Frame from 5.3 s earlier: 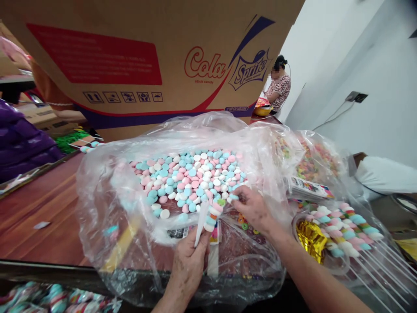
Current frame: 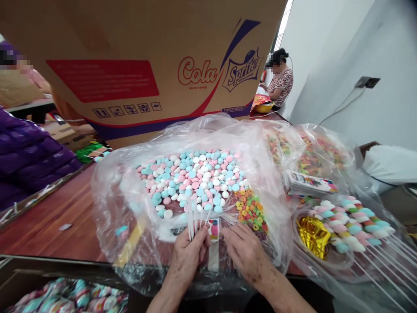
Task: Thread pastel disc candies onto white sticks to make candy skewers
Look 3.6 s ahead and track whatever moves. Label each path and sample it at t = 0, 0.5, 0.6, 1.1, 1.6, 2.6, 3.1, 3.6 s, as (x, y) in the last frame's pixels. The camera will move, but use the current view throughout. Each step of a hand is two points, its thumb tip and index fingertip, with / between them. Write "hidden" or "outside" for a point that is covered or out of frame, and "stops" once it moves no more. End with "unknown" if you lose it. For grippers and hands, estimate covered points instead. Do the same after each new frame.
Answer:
left hand: (207, 223)/(208, 238) (206, 223)/(208, 222) (206, 224)/(207, 226) (206, 222)/(207, 229) (207, 224)/(208, 238) stops
right hand: (230, 239)/(219, 233) (218, 206)/(216, 202) (227, 205)/(222, 202) (231, 194)/(229, 198) (245, 199)/(244, 204) (242, 197)/(237, 196) (234, 199)/(233, 204) (223, 202)/(222, 204)

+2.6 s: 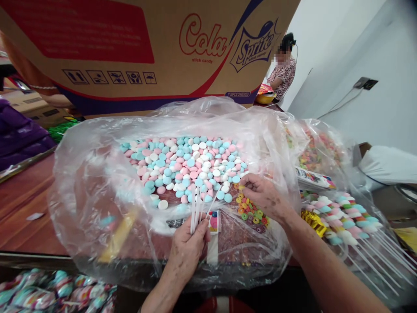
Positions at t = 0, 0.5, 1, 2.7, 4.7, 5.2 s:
right hand: (244, 190)/(239, 189) (234, 192)/(233, 197) (222, 194)/(222, 197) (235, 187)/(237, 184) (246, 190)/(244, 194) (240, 197)/(238, 201)

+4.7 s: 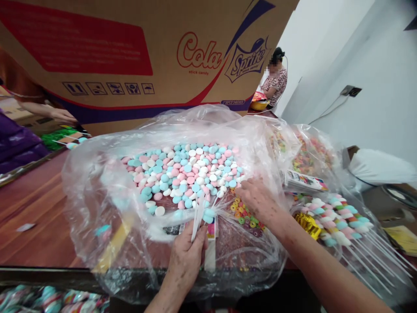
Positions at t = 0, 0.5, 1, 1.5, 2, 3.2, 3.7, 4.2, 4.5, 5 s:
bunch of white sticks: hidden hidden hidden (210, 220) (210, 218) hidden hidden (191, 218) stops
pastel candy skewer: hidden hidden hidden (217, 217) (217, 217) hidden hidden (206, 213) stops
blue disc candy: hidden hidden hidden (216, 222) hidden hidden hidden (204, 216) stops
yellow ring candy: hidden hidden hidden (229, 195) (227, 197) hidden hidden (208, 206) stops
right hand: (243, 195)/(241, 198) (237, 201)/(235, 205) (233, 209)/(233, 213) (228, 199)/(227, 195) (233, 198)/(224, 195) (217, 182)/(211, 178) (232, 194)/(226, 195) (221, 198)/(214, 200) (222, 200)/(214, 198) (229, 189)/(228, 186)

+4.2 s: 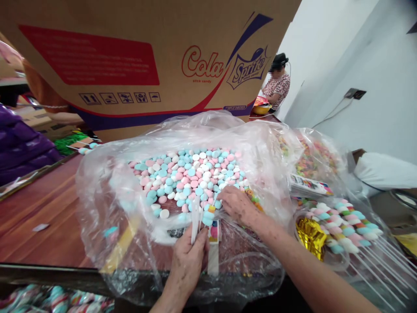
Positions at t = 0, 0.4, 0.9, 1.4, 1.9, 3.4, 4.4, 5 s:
bunch of white sticks: (195, 221) (195, 221) (196, 221) (196, 221) (202, 219) (205, 219) (195, 220) (197, 221)
right hand: (224, 201)/(218, 203) (225, 203)/(217, 201) (232, 193)/(231, 189) (230, 202)/(223, 199) (229, 197)/(229, 193) (223, 201)/(216, 195) (248, 197)/(243, 200) (244, 204)/(236, 200)

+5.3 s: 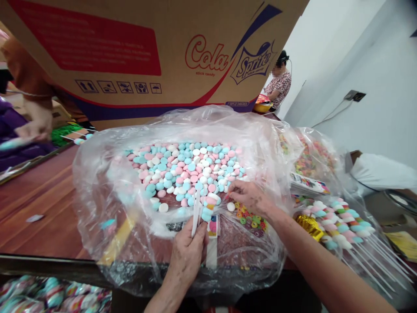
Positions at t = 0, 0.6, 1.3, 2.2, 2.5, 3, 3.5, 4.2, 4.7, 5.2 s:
bunch of white sticks: (196, 215) (197, 214) (206, 215) (208, 214) (207, 215) (205, 217) (199, 217) (191, 217) (199, 217) (207, 217)
pastel candy skewer: (208, 209) (209, 208) (216, 211) (217, 212) (217, 212) (216, 211) (211, 210) (206, 207) (213, 207) (220, 207)
blue disc candy: (207, 214) (207, 214) (214, 217) (214, 218) (214, 218) (213, 217) (209, 217) (204, 216) (209, 217) (214, 219)
yellow ring candy: (210, 206) (210, 206) (217, 209) (217, 210) (217, 210) (216, 211) (212, 209) (207, 207) (212, 209) (217, 211)
red ring candy: (227, 197) (227, 194) (227, 190) (228, 190) (226, 191) hidden hidden (212, 192) (218, 194) (225, 197)
left hand: (206, 222)/(208, 230) (207, 222)/(208, 231) (211, 227)/(212, 238) (210, 226)/(211, 239) (211, 227)/(212, 238) (210, 226)/(213, 233) unknown
right hand: (232, 193)/(230, 195) (227, 201)/(225, 203) (228, 192)/(229, 189) (229, 191)/(231, 189) (228, 194)/(227, 191) (231, 201)/(218, 196) (233, 194)/(225, 183) (223, 198)/(218, 197) (230, 189)/(231, 186) (231, 191)/(229, 185)

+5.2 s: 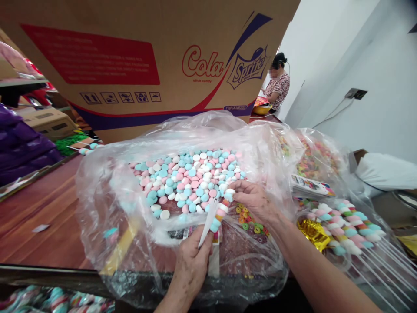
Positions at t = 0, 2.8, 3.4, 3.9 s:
bunch of white sticks: (208, 223) (187, 220) (194, 222) (196, 222)
pastel candy skewer: (220, 214) hidden (347, 217) (347, 217)
left hand: (213, 233)/(216, 242) (210, 225)/(209, 229) (207, 227)/(208, 228) (208, 228)/(209, 232)
right hand: (231, 196)/(229, 191) (344, 201)/(338, 186) (244, 197)/(239, 200) (241, 202)/(236, 203)

